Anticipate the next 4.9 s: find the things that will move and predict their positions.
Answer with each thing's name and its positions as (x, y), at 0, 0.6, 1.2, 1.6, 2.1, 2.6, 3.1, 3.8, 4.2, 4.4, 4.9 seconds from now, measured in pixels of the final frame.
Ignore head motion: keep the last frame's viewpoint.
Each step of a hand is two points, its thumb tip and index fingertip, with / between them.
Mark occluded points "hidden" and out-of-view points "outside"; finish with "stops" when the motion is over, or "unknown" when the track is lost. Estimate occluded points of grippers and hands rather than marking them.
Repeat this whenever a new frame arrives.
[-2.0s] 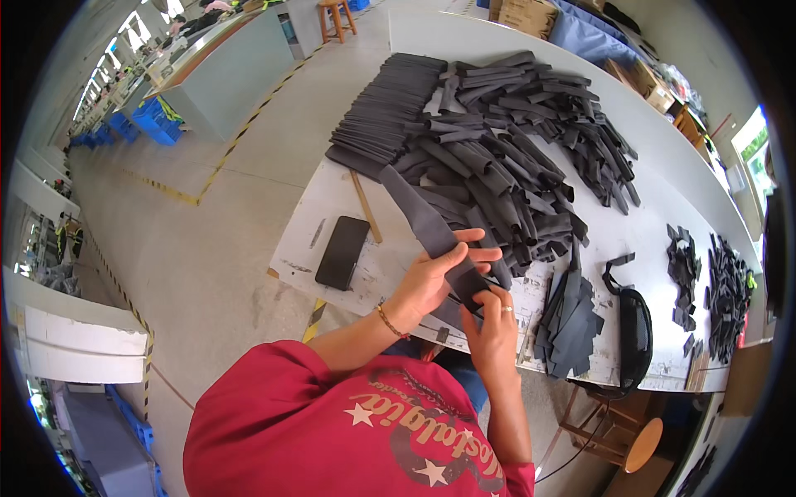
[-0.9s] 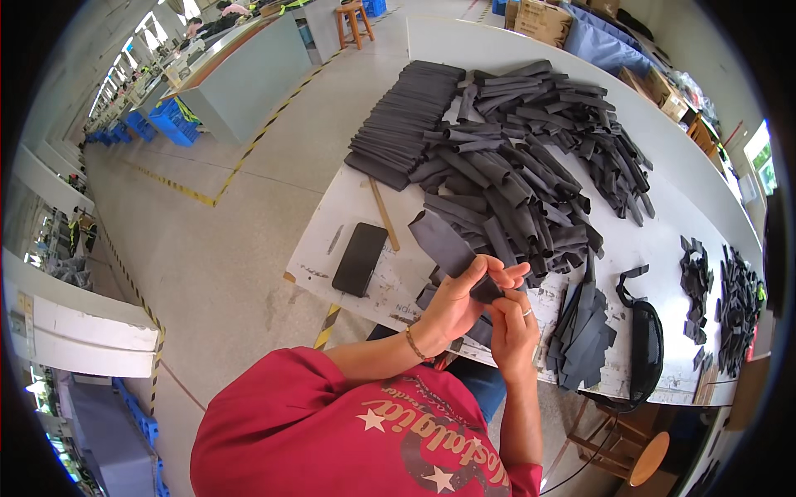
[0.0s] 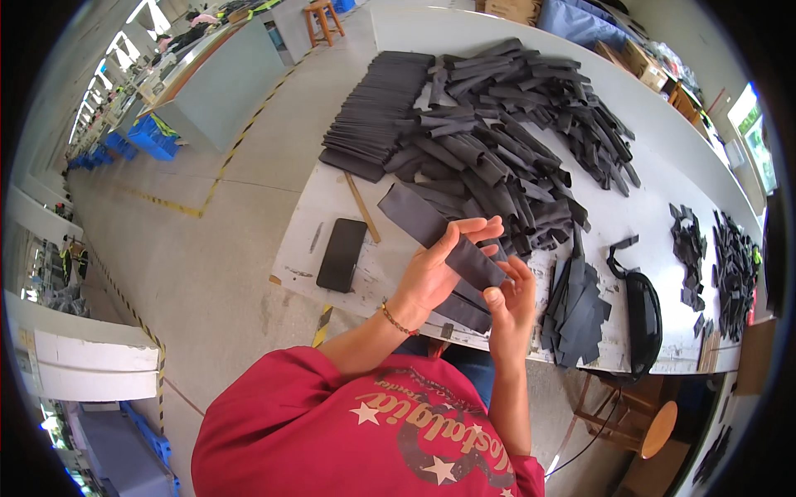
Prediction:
gray fabric sleeve: (442, 236) (451, 258) (455, 263) (463, 265) (456, 278) stops
gray fabric sleeve: (479, 236) (479, 236) (479, 236) (479, 236) (479, 236) (487, 239) (455, 222) (445, 227) (457, 238) (454, 235) (420, 213)
black insert strip: hidden hidden hidden hidden hidden hidden (567, 287) (490, 297) (488, 279) (488, 275) (477, 282)
left hand: (446, 225)/(482, 222) (426, 234)/(436, 230) (424, 227)/(435, 227) (429, 224)/(438, 227) (432, 241)/(434, 238) (476, 233)/(468, 240) (437, 208)/(444, 214) (448, 222)/(452, 214) (459, 233)/(465, 224) (460, 237)/(465, 219) (475, 241)/(489, 239)
right hand: (493, 280)/(500, 277) (500, 284)/(509, 285) (505, 277)/(506, 280) (490, 284)/(498, 276) (505, 284)/(505, 290) (568, 310)/(570, 312) (579, 304)/(581, 305) (485, 310)/(501, 285) (490, 293)/(498, 278) (497, 290)/(502, 276) (473, 292)/(491, 270)

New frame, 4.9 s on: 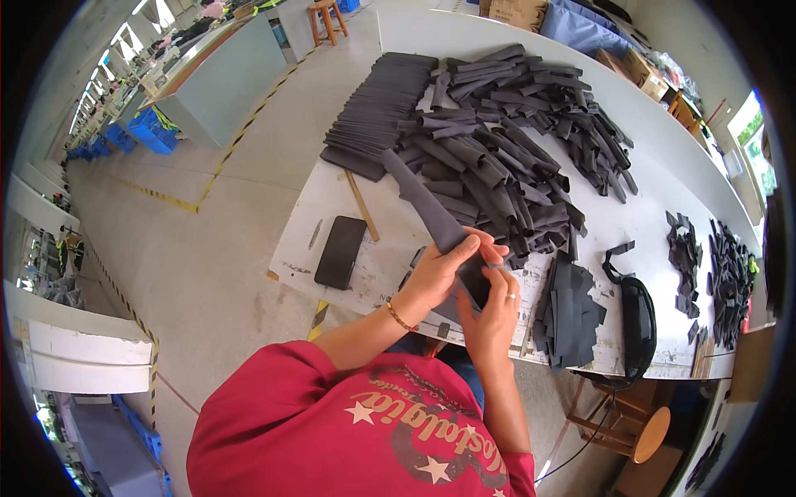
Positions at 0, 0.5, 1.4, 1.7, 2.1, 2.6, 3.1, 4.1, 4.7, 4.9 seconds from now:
gray fabric sleeve: (427, 209) (431, 220) (431, 239) (433, 237) (450, 253) (451, 264) (444, 306) (450, 301) stops
left hand: (475, 241)/(489, 240) (473, 247)/(489, 248) (454, 245)/(477, 244) (445, 228)/(470, 223) (420, 219)/(436, 213) (420, 225)/(426, 227) (416, 282)/(410, 276) (460, 276)/(460, 270) (462, 262)/(458, 255) (434, 214)/(430, 216)
right hand: (471, 291)/(489, 270) (470, 294)/(479, 286) (467, 295)/(477, 295) (474, 286)/(486, 288) (489, 287)/(498, 287) (485, 293)/(492, 295) (471, 330)/(489, 323) (472, 286)/(493, 267) (467, 287)/(484, 262) (548, 305)/(564, 297)

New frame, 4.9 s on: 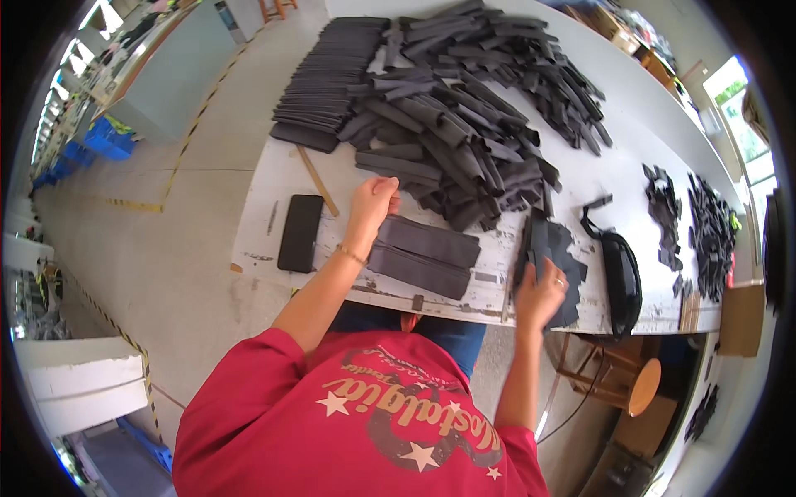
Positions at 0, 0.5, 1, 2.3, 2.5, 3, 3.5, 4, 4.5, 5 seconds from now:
gray fabric sleeve: (398, 173) (388, 174) (404, 199) (407, 200) (390, 189) (410, 192) (384, 179) (389, 192) (403, 211) (397, 214)
black insert strip: hidden (533, 266) (477, 269) (454, 248) (453, 244) (454, 246) (439, 257) (444, 251) hidden hidden
left hand: (397, 182)/(394, 184) (385, 169)/(385, 174) (400, 205)/(412, 191) (419, 201)/(427, 202) (425, 207)/(429, 200) (421, 198)/(429, 199) (433, 211)/(442, 201) (433, 218)/(452, 221) (417, 203)/(441, 202) (419, 212)/(442, 217)
right hand: (528, 268)/(544, 259) (533, 279)/(538, 275) (465, 280)/(482, 270) (464, 263)/(469, 249) (457, 259)/(469, 238) (467, 264)/(470, 248) (433, 262)/(454, 237) (442, 267)/(449, 259) (450, 269)/(459, 266) (444, 264)/(452, 261)

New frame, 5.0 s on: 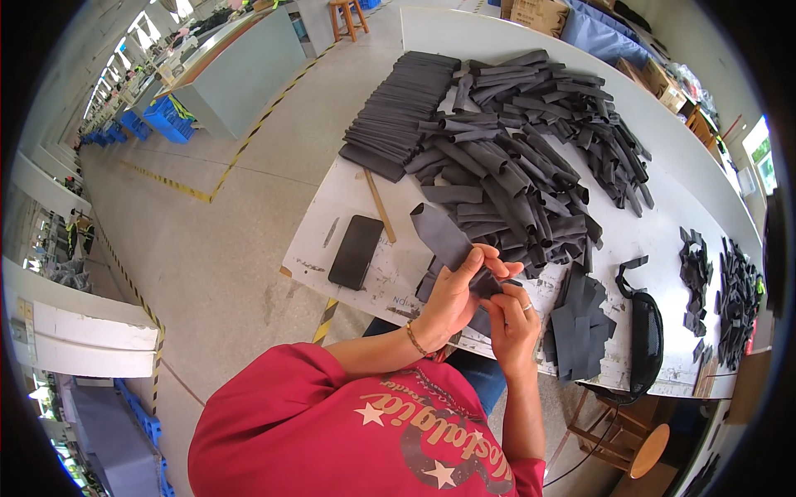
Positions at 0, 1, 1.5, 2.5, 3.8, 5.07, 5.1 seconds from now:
gray fabric sleeve: (454, 248) (471, 250) (472, 261) (481, 282) (482, 295) stops
gray fabric sleeve: hidden hidden hidden hidden (470, 183) (469, 237) (468, 238)
black insert strip: hidden hidden hidden hidden (565, 330) (496, 292) (496, 291)
left hand: (475, 250)/(494, 257) (463, 231)/(488, 230) (470, 243)/(493, 244) (450, 253)/(448, 240) (466, 188)/(470, 189) (472, 247)/(479, 242) (472, 248)/(480, 241)
right hand: (488, 301)/(496, 299) (496, 285)/(497, 284) (507, 284)/(504, 283) (506, 303)/(517, 305) (553, 328)/(571, 324) (501, 309)/(506, 292) (504, 308)/(508, 291)

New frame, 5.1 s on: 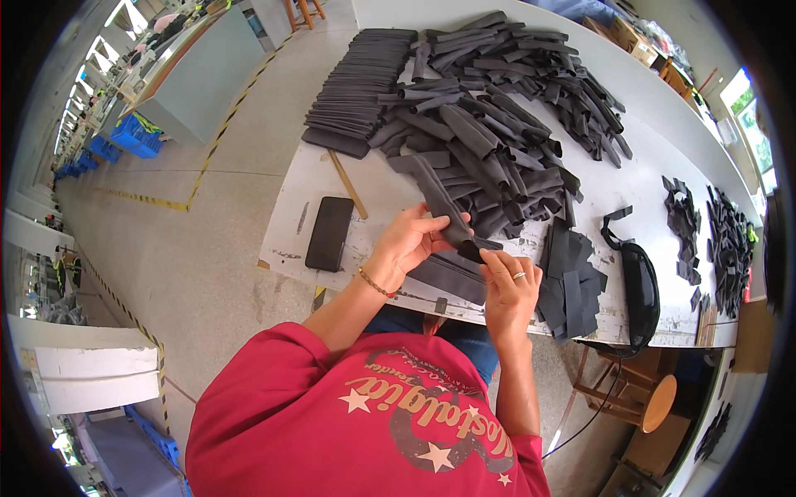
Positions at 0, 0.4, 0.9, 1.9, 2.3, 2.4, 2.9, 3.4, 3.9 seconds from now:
gray fabric sleeve: (440, 203) (438, 201) (440, 198) (438, 196) (425, 197) (427, 198) (417, 204) (428, 215) (425, 220)
black insert strip: (475, 253) (482, 248) (482, 249) (478, 249) (476, 251) (475, 255) (465, 267) hidden hidden
left hand: (445, 213)/(453, 205) (451, 217)/(454, 201) (450, 218)/(455, 200) (447, 216)/(455, 200) (462, 237)/(447, 205) (463, 231)/(455, 204) (460, 224)/(476, 222) (439, 199)/(457, 196) (440, 212)/(462, 212)
right hand: (486, 270)/(488, 251) (493, 263)/(496, 245) (495, 265)/(497, 246) (500, 273)/(493, 248) (478, 262)/(489, 233) (470, 262)/(486, 231) (461, 269)/(474, 255) (472, 273)/(477, 268) (468, 270)/(474, 266)

